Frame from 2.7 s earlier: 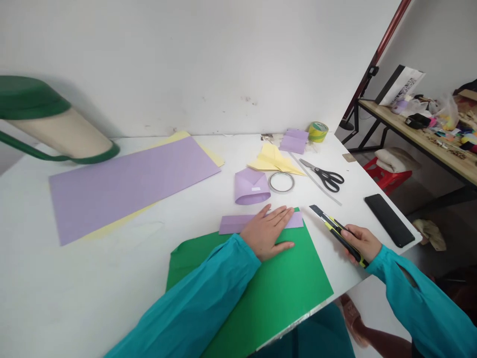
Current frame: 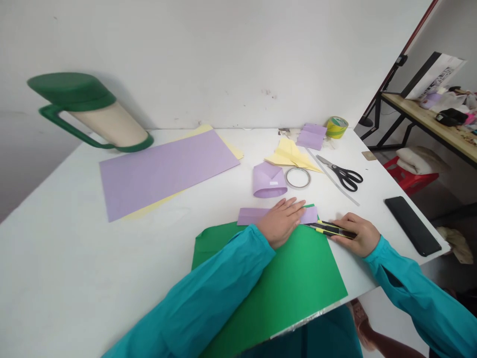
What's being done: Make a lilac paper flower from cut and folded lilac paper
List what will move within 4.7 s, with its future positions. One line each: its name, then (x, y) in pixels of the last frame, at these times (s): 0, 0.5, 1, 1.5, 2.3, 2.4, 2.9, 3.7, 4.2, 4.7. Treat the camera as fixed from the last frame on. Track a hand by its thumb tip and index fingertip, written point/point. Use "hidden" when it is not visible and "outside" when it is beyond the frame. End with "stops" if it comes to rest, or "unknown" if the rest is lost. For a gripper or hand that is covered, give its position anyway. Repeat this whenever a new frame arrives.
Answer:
black and yellow utility knife: (331, 230) (329, 227) (328, 228) (333, 226) (315, 217) (316, 218) (313, 220) (310, 220) (307, 219) (306, 221)
left hand: (298, 222)/(306, 211) (280, 246)/(289, 221) (280, 246)/(289, 221) (279, 246)/(289, 220) (280, 252)/(285, 214) (280, 252)/(285, 214) (282, 253)/(285, 213) (281, 251)/(285, 211) (258, 256)/(268, 220) (258, 257)/(268, 219)
right hand: (332, 237)/(329, 223) (331, 232)/(328, 219) (330, 234)/(327, 220) (335, 231)/(329, 218) (319, 221)/(313, 210) (319, 223)/(314, 211) (317, 223)/(311, 212) (315, 225)/(310, 215) (309, 222)/(308, 214) (311, 227)/(309, 219)

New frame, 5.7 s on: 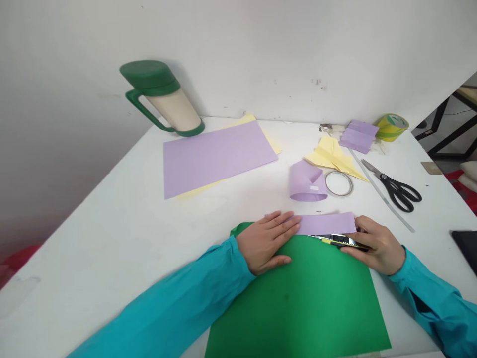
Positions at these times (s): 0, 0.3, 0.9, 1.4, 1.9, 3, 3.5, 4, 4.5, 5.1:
black and yellow utility knife: (339, 241) (338, 241) (334, 242) (334, 240) (327, 238) (327, 245) (336, 241) (356, 224) (355, 223) (365, 218)
lilac paper strip: (308, 225) (307, 225) (307, 225) (306, 223) (306, 224) hidden (300, 220) (310, 217) (312, 216) (312, 213)
left hand: (288, 265)/(301, 226) (289, 265)/(301, 225) (290, 264)/(301, 224) (272, 246)/(288, 225) (272, 251)/(288, 226) unknown
right hand: (346, 247)/(342, 237) (343, 247)/(340, 237) (339, 248)/(335, 236) (340, 244)/(339, 235) (331, 243)/(331, 234) (333, 252)/(328, 236) (346, 247)/(338, 231) (362, 235)/(352, 221) (362, 232)/(352, 217) (369, 225)/(364, 212)

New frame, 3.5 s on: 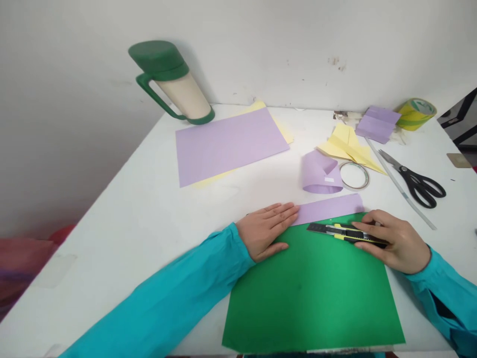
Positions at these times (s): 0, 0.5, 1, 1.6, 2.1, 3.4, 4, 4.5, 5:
black and yellow utility knife: (350, 235) (376, 220) (376, 219) (389, 214) (368, 220) (334, 232) (333, 235) (330, 235) (326, 236)
lilac paper strip: (314, 212) (324, 209) (325, 209) (326, 205) (324, 210) (316, 215) (314, 216) stops
left hand: (288, 248)/(301, 214) (321, 227)/(315, 212) (321, 220)/(311, 215) (313, 216)/(315, 219) (308, 213)/(312, 215) (282, 231)/(294, 226) stops
right hand: (361, 242)/(353, 225) (380, 230)/(369, 216) (380, 228)/(369, 212) (389, 220)/(384, 206) (373, 230)/(366, 215) (342, 242)/(335, 225) (339, 243)/(332, 226) (337, 245)/(329, 226) (334, 245)/(326, 227)

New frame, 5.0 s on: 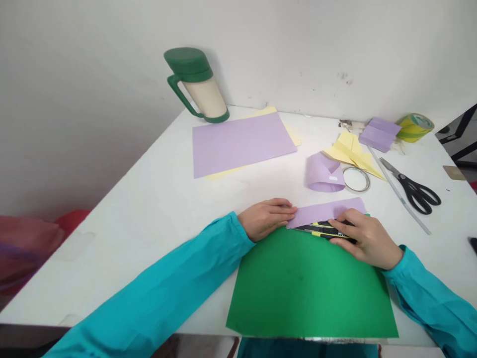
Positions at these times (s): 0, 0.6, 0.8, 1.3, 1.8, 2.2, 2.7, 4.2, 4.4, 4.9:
black and yellow utility knife: (327, 231) (325, 230) (322, 239) (399, 192) (420, 206) stops
lilac paper strip: (315, 213) (316, 212) (317, 212) (327, 212) (325, 211) (326, 211) (335, 208) (330, 175) stops
left hand: (286, 224)/(299, 219) (286, 224)/(299, 221) (285, 224)/(299, 221) (297, 229)/(306, 216) (300, 224)/(308, 209) (301, 223)/(309, 202) (302, 201)/(298, 199) (338, 175)/(337, 179) stops
right hand: (334, 240)/(327, 223) (332, 241)/(326, 225) (331, 248)/(324, 230) (396, 198)/(399, 193) (354, 208)/(362, 197) (356, 207)/(364, 199) (377, 198)/(372, 206) (385, 174)/(370, 184) (385, 175)/(370, 185) (381, 175)/(370, 186)

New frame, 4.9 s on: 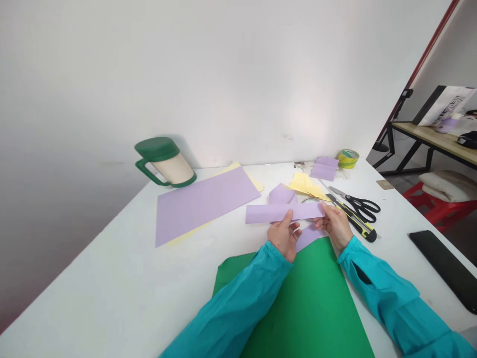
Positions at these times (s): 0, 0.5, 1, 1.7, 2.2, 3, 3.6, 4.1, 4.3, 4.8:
lilac paper strip: (285, 212) (284, 211) (285, 212) (294, 230) (296, 231) (295, 228) (303, 216) (304, 218) (307, 219) (293, 225)
folded lilac paper pouch: (282, 195) (282, 195) (282, 195) (282, 195) (282, 195) (282, 195) (274, 213) (278, 215) (280, 214) (287, 208)
left hand: (294, 210)/(291, 214) (292, 210)/(289, 214) (285, 210)/(283, 213) (291, 222)/(294, 230) (294, 222)/(293, 231) (295, 221)/(291, 234) (276, 214)/(273, 222) (285, 222)/(281, 226) (285, 222)/(283, 226) (287, 228)/(287, 225)
right hand: (320, 202)/(319, 212) (320, 204)/(319, 213) (331, 203)/(314, 203) (304, 243)/(298, 234) (303, 247)/(297, 237) (304, 239)/(293, 234) (313, 228)/(310, 229) (315, 232)/(311, 234) (319, 232)/(314, 235) (304, 235)/(304, 237)

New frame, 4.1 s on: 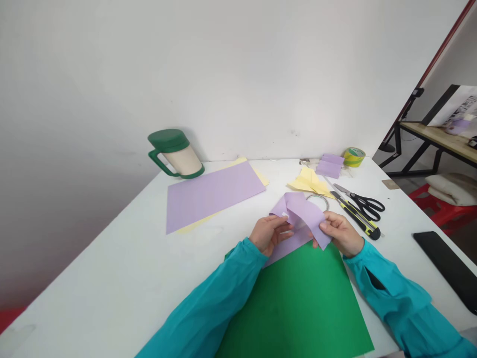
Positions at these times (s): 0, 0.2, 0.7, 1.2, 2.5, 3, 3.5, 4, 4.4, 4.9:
lilac paper strip: (309, 212) (313, 213) (297, 219) (290, 215) (307, 264) (302, 262) (302, 260) (301, 260) stops
folded lilac paper pouch: (284, 208) (286, 208) (292, 202) (287, 211) stops
left hand: (290, 216)/(286, 220) (290, 216)/(287, 220) (291, 222)/(291, 219) (292, 217)/(290, 220) (294, 274)/(297, 273) (281, 268)/(284, 275) (280, 263)/(274, 274) (278, 263)/(272, 274) (274, 264)/(267, 274) (266, 267)/(262, 274)
right hand: (319, 226)/(315, 228) (324, 226)/(318, 229) (308, 229)/(308, 231) (301, 220)/(305, 218) (326, 264)/(321, 267) (327, 269)/(326, 267) (325, 259)/(333, 266) (324, 257)/(334, 263) (324, 257)/(335, 261) (326, 255)/(335, 258)

